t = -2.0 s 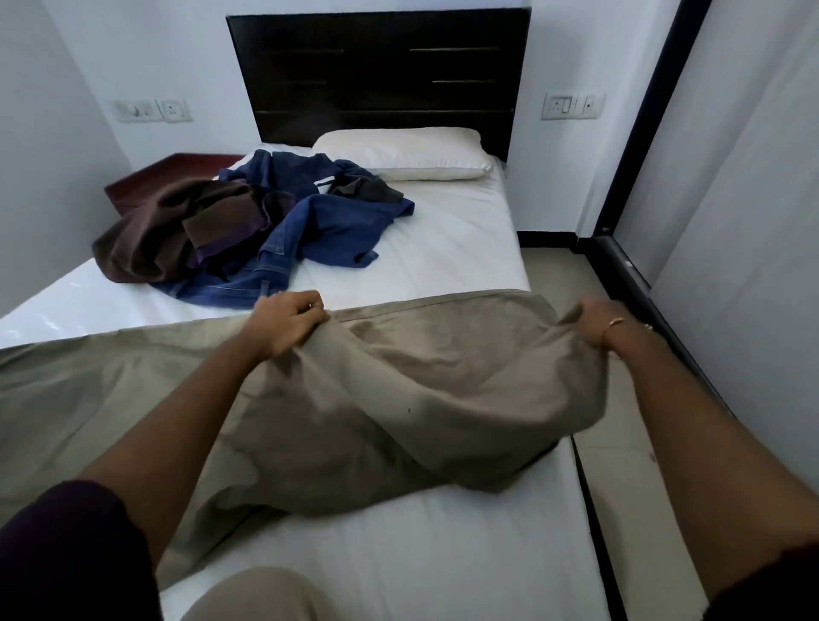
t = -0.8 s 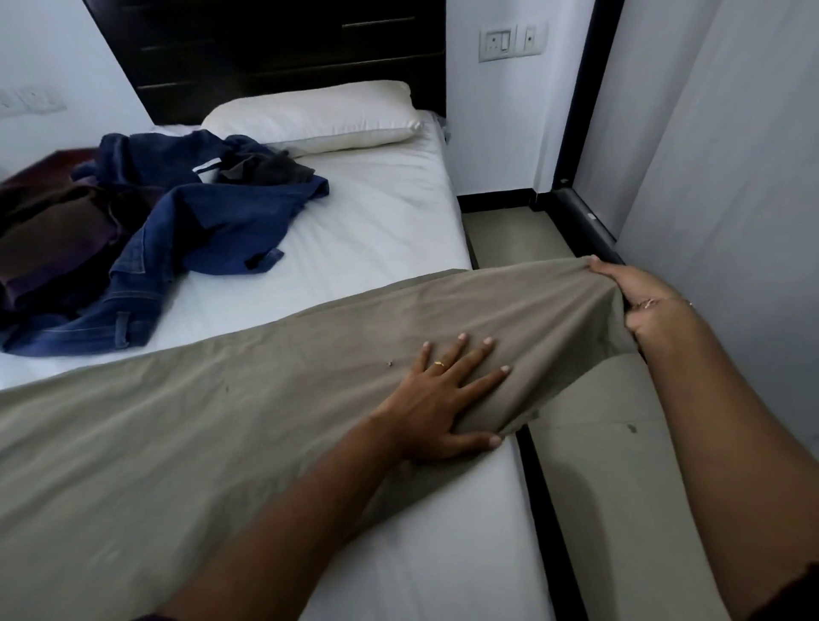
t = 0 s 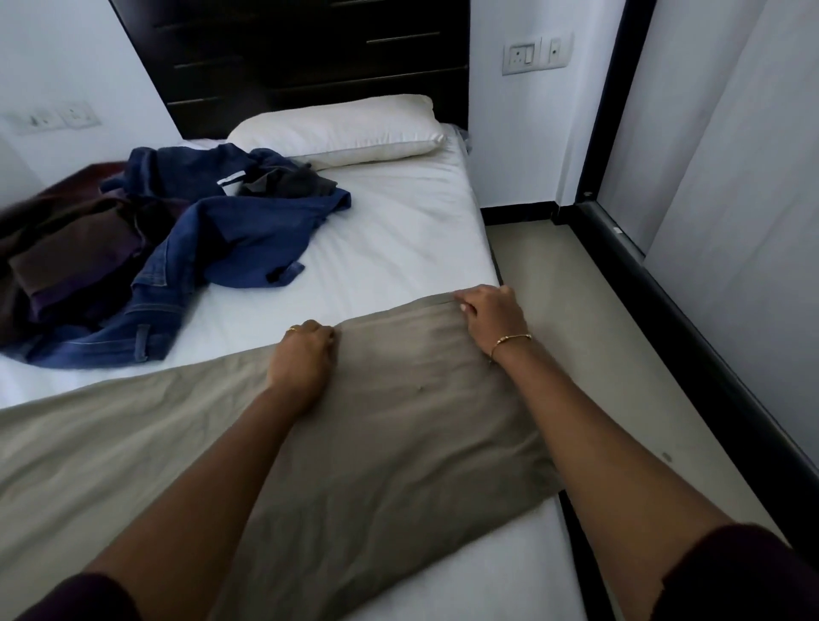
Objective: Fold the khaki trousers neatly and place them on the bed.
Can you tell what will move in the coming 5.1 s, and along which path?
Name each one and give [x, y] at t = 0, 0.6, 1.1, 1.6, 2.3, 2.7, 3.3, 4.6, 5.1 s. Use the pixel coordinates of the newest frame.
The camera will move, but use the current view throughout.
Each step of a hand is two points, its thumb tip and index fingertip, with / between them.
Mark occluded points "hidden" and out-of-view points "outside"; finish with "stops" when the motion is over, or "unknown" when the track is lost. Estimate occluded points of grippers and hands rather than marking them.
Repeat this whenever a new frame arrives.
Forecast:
khaki trousers: [320, 455] [296, 461] [127, 512] outside outside [68, 506] [10, 556] outside [40, 548]
left hand: [325, 335]/[327, 335] [287, 332]/[285, 325] outside outside outside outside outside outside/[2, 570] [288, 516]/[290, 456]
right hand: [465, 300]/[455, 295] [409, 317]/[417, 291] [20, 594]/[68, 522] outside outside outside/[24, 539] outside outside/[31, 541] [406, 531]/[391, 453]

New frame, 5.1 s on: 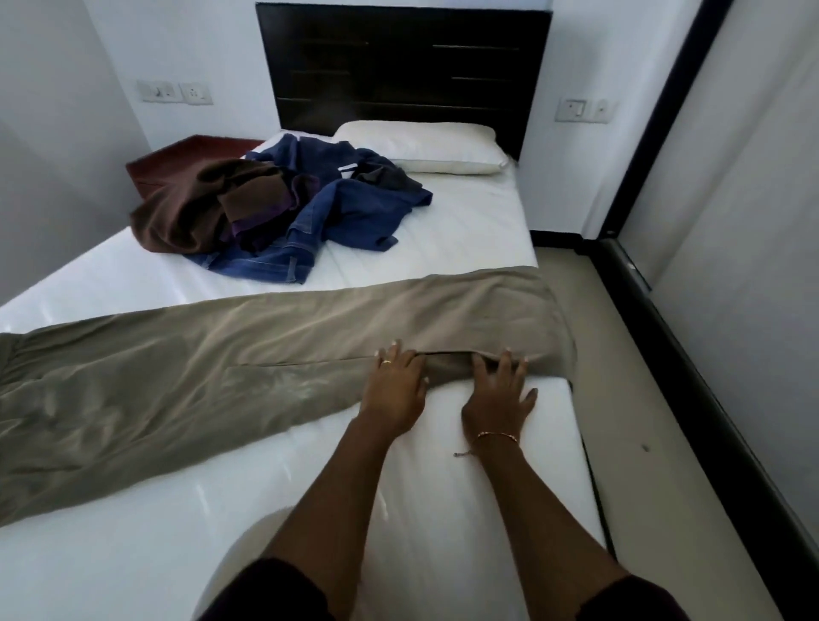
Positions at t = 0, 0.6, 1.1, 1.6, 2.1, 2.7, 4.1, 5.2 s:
khaki trousers: [282, 359] [358, 348] [366, 362] [371, 359] [388, 349] [367, 357] [388, 374] [448, 394]
left hand: [426, 369]/[424, 341] [483, 392]/[466, 403] [506, 413]/[503, 399] [520, 402]/[502, 388] [522, 382]/[527, 347] [534, 398]/[529, 365] [571, 460]/[552, 421] [520, 300]/[511, 302]
right hand: [488, 398]/[481, 355] [570, 380]/[571, 363] [604, 374]/[592, 368] [638, 361]/[606, 361] [624, 282]/[603, 274] [590, 374]/[576, 375] [604, 443]/[607, 441] [571, 332]/[563, 331]

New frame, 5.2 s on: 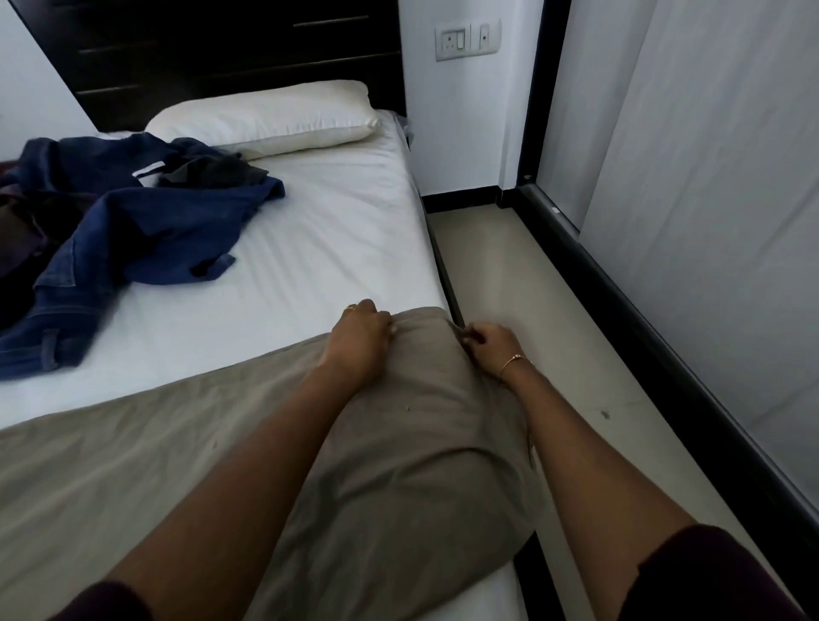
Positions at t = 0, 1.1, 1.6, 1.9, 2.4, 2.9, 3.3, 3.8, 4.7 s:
khaki trousers: [320, 474] [166, 510] [138, 559] [212, 551] [210, 543] [214, 546] [98, 577] outside outside
left hand: [388, 314]/[382, 317] [340, 516]/[331, 432] [331, 558]/[304, 429] [259, 427]/[258, 396] [210, 400]/[214, 400] [228, 406]/[226, 393] [324, 539]/[316, 519] outside [50, 594]/[52, 567]
right hand: [474, 332]/[466, 330] [464, 414]/[480, 444] [500, 485]/[526, 517] [514, 500]/[521, 522] [522, 507]/[524, 526] [528, 501]/[532, 520] [543, 507]/[553, 521] outside outside

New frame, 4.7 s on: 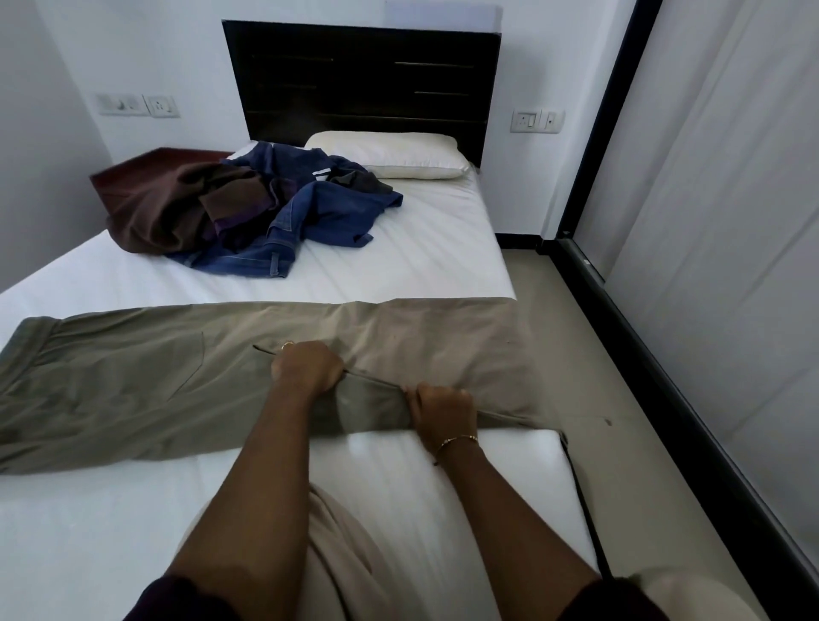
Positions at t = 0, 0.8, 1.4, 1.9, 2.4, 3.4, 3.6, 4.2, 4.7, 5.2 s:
khaki trousers: [262, 378] [258, 379] [273, 369] [258, 379] [280, 375] [279, 379] [291, 374] [344, 364] [375, 367] [378, 356]
left hand: [329, 358]/[314, 356] [389, 400]/[362, 360] [376, 394]/[327, 351] [347, 330]/[324, 314] [108, 404]/[19, 422] [117, 401]/[34, 421] [180, 379]/[104, 390] [556, 406]/[522, 369] [579, 414]/[549, 380] [443, 298]/[476, 315]
right hand: [412, 378]/[428, 407] [419, 390]/[425, 394] [412, 397]/[422, 401] [405, 406]/[410, 413] [207, 395]/[254, 377] [207, 395]/[243, 368] [229, 381]/[254, 364] [546, 398]/[551, 422] [579, 402]/[562, 402] [532, 388]/[499, 349]

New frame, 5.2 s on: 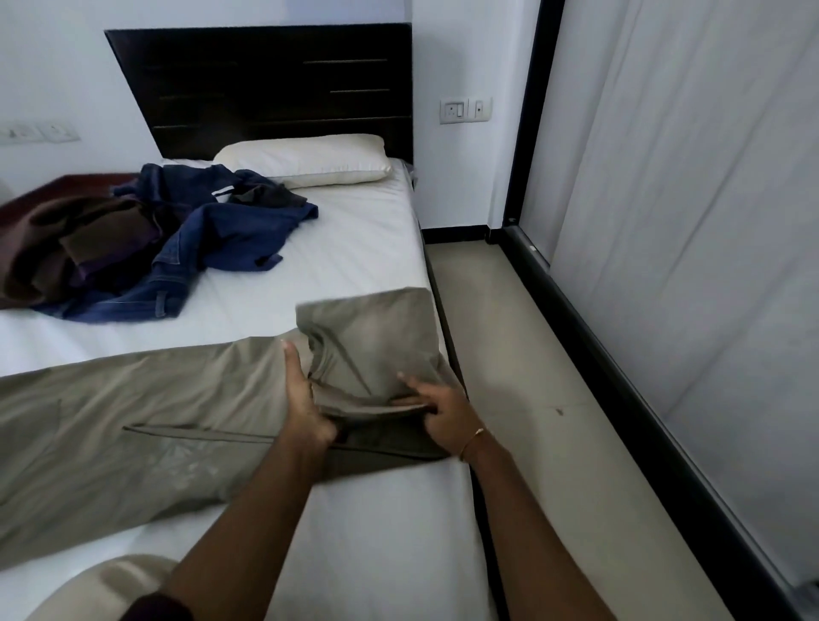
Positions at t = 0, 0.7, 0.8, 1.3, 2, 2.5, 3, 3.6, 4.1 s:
khaki trousers: [243, 410] [219, 421] [220, 424] [227, 426] [223, 429] [191, 436] [36, 467] [24, 467] [33, 477]
left hand: [314, 333]/[359, 344] [316, 375]/[324, 372] [316, 378]/[323, 370] [315, 383]/[298, 374] [398, 415]/[366, 366] [388, 427]/[370, 400] [198, 388]/[197, 406] [105, 418]/[139, 382] [128, 408]/[126, 372]
right hand: [430, 415]/[398, 373] [475, 438]/[471, 438] [476, 442]/[473, 450] [473, 451]/[469, 448] [497, 450]/[483, 451] [434, 386]/[428, 387] [169, 444]/[166, 444] [198, 415]/[227, 378] [203, 436]/[228, 395]

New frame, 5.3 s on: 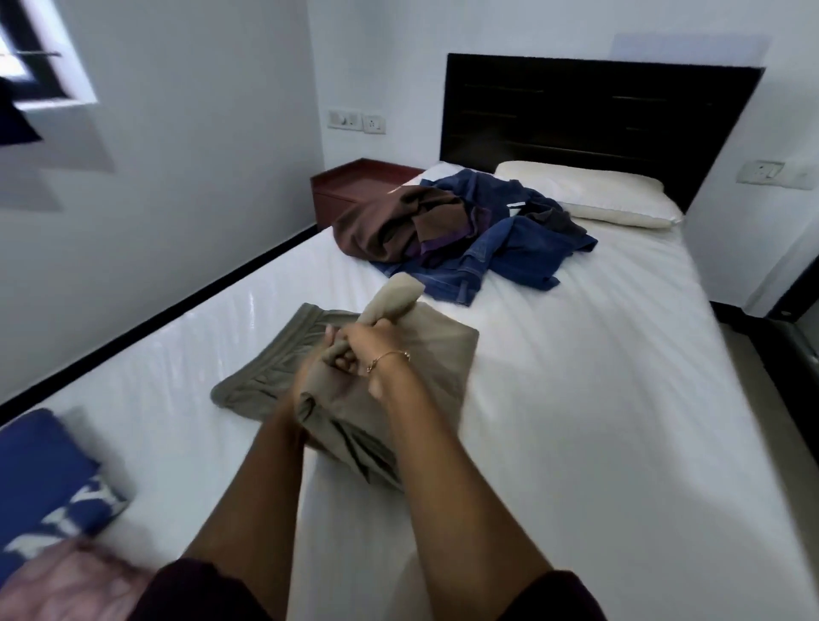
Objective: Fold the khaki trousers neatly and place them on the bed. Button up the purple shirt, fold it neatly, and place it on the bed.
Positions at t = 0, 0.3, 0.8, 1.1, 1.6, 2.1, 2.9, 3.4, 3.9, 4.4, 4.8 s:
khaki trousers: [365, 391] [331, 397] [331, 374] [328, 379] [345, 426] [325, 430] [199, 402] [184, 387] [169, 418] stops
blue denim jeans: [493, 243] [493, 243] [493, 243] [493, 243] [493, 243] [493, 243] [493, 243] [493, 243] [493, 243] [479, 240] [508, 268]
left hand: [335, 340]/[364, 357] [310, 366]/[317, 363] [247, 337]/[234, 351] [283, 367]/[244, 370] [275, 387]/[268, 370] [312, 409]/[286, 368] [219, 402]/[169, 379] [245, 407]/[206, 370] [403, 352]/[394, 344] [452, 303]/[440, 280] [500, 309]/[492, 316]
right hand: [339, 345]/[336, 335] [357, 356]/[358, 344] [326, 388]/[341, 366] [322, 393]/[337, 376] [275, 419]/[284, 420] [355, 393]/[380, 369] [234, 511]/[236, 458] [262, 444]/[234, 421] [415, 374]/[408, 354] [494, 342]/[478, 328] [491, 341]/[508, 302]

